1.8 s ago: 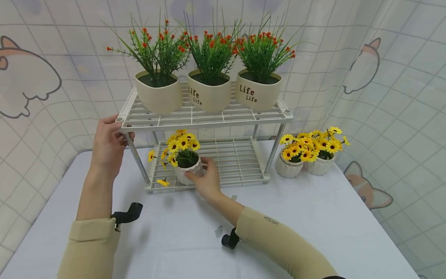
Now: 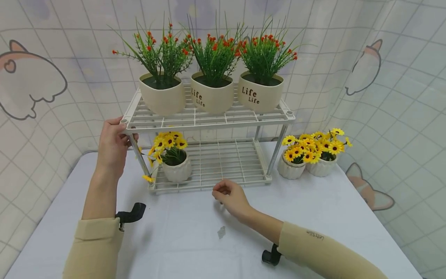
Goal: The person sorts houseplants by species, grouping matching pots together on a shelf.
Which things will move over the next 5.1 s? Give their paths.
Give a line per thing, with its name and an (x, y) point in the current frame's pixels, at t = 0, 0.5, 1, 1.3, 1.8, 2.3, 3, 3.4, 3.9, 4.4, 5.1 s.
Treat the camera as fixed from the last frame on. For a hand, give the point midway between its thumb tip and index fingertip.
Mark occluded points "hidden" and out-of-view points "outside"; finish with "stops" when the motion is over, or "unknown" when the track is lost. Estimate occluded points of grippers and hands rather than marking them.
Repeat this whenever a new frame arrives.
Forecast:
white pot of yellow-orange daisies: (294, 157) (294, 157) (294, 157) (294, 157) (294, 157) (295, 157) (295, 158) (294, 163) (293, 169) (289, 175) (268, 173)
right hand: (213, 189) (246, 186) (276, 174) (285, 171) (293, 165) (294, 156) (292, 156) (287, 161) (286, 168) (280, 173) (260, 175)

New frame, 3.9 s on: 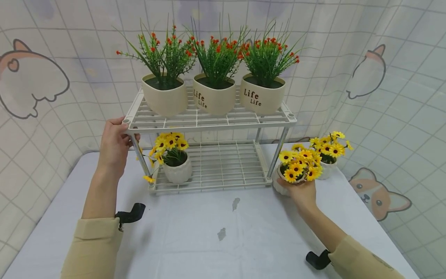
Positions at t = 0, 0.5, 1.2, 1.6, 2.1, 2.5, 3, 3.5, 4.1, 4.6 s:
white pot of yellow-orange daisies: (294, 171) (290, 177) (269, 175) (244, 173) (226, 170) (220, 164) (214, 159) stops
right hand: (286, 170) (281, 175) (261, 176) (238, 176) (221, 172) (216, 166) (213, 160) (214, 162) (224, 169) (254, 172)

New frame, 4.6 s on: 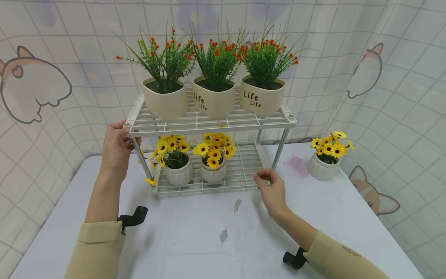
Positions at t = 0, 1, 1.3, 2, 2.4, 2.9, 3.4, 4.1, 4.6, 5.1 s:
white pot of yellow daisies: (326, 157) (326, 157) (326, 157) (326, 156) (326, 157) (325, 156) (325, 156) (327, 159) (319, 162) (307, 168)
right hand: (255, 173) (332, 168) (328, 165) (324, 161) (322, 159) (322, 158) (321, 158) (324, 161) (312, 163) (304, 168)

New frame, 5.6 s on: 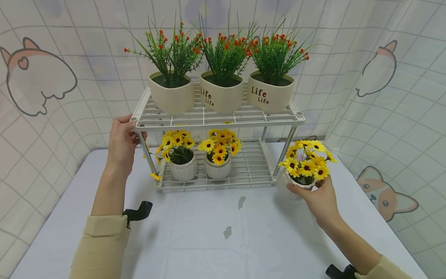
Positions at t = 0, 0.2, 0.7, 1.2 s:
white pot of yellow daisies: (301, 170) (293, 171) (266, 166) (253, 159)
right hand: (297, 171) (288, 172) (266, 168) (254, 162)

